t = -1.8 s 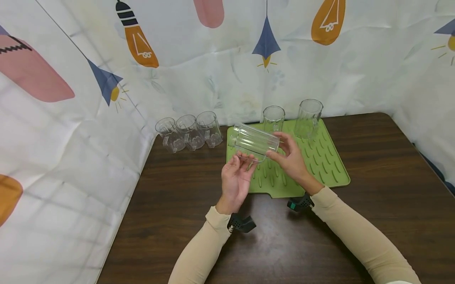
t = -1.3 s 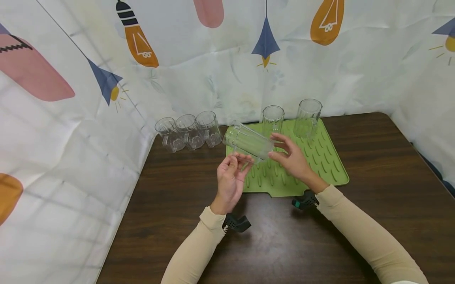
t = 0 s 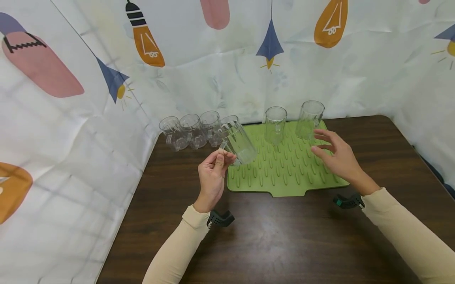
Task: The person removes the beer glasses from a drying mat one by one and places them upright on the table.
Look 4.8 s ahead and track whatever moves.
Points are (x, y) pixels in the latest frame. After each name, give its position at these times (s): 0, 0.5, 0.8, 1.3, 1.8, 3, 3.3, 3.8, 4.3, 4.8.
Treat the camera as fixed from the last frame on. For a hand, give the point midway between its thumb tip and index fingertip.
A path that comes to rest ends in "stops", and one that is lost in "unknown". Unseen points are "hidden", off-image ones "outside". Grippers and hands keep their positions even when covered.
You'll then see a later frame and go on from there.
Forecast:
clear glass beer mug: (237, 140) (228, 138) (221, 140) (206, 144) (193, 146) (167, 150) (165, 151) (164, 153) stops
left hand: (219, 153) (213, 152) (205, 152) (193, 156) (181, 159) (154, 163) (152, 164) (151, 165) stops
right hand: (309, 139) (324, 141) (326, 146) (324, 155) (320, 161) stops

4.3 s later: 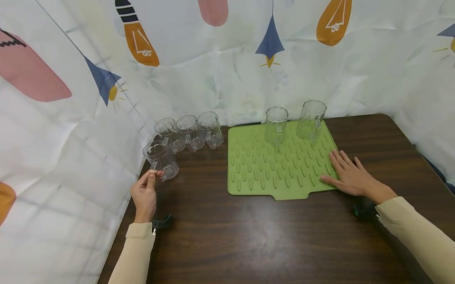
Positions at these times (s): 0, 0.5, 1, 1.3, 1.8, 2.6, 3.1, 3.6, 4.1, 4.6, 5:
left hand: (147, 173) (147, 174) (146, 175) (144, 175) (127, 176) (164, 159) (199, 152) (228, 146) (250, 142) (261, 139) (266, 137)

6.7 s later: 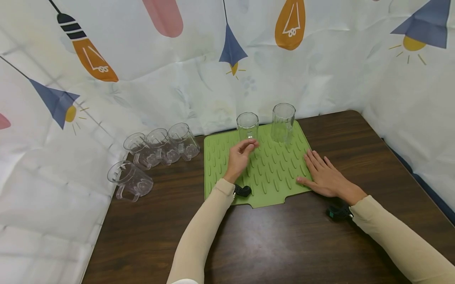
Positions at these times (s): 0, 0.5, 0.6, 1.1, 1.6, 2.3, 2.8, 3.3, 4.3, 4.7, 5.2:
clear glass beer mug: (248, 130) (246, 132) (245, 133) (241, 136) (235, 139) (231, 145) (230, 149) (228, 150) (226, 152) (226, 154) (230, 156)
left hand: (249, 143) (245, 145) (244, 145) (239, 148) (232, 152) (226, 161) (224, 165) (219, 166) (215, 172) (218, 173) (220, 177)

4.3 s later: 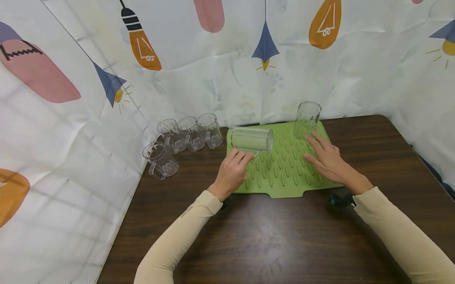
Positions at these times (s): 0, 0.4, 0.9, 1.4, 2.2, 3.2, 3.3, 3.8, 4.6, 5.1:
clear glass beer mug: (252, 140) (252, 142) (256, 144) (256, 145) (256, 146) (258, 141) (260, 139) (264, 135) (262, 131) (259, 131)
left hand: (239, 158) (243, 160) (245, 163) (248, 163) (249, 166) (248, 161) (245, 158) (231, 147) (227, 145) (231, 146)
right hand: (299, 145) (289, 140) (275, 142) (269, 143) (264, 147) (267, 142) (269, 141) (273, 137) (273, 134) (270, 133)

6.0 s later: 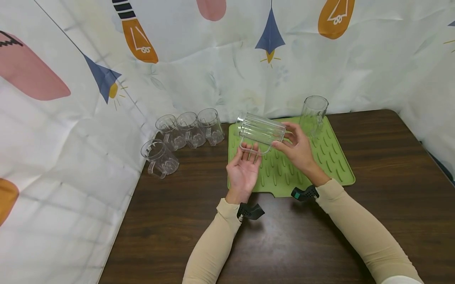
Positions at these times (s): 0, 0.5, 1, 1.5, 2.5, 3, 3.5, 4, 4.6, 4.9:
clear glass beer mug: (261, 130) (261, 131) (262, 133) (260, 135) (251, 136) (243, 138) (232, 140) (219, 145) (205, 150) (199, 151)
left hand: (235, 146) (234, 146) (234, 147) (233, 148) (226, 151) (220, 155) (211, 157) (200, 160) (193, 164) (188, 166)
right hand: (272, 133) (272, 135) (271, 135) (270, 136) (294, 129) (303, 132) (312, 139) (322, 144) (327, 151) (326, 157)

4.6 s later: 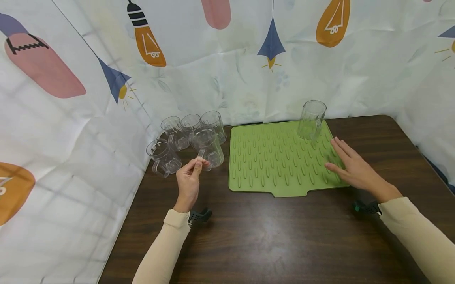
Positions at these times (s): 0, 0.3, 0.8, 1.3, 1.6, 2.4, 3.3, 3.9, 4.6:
clear glass beer mug: (208, 148) (202, 150) (194, 152) (190, 154) stops
left hand: (196, 162) (191, 163) (184, 164) (180, 166) (178, 166) (174, 168) (165, 166) (157, 163) (172, 152)
right hand: (325, 153) (324, 158) (321, 165) (321, 167) stops

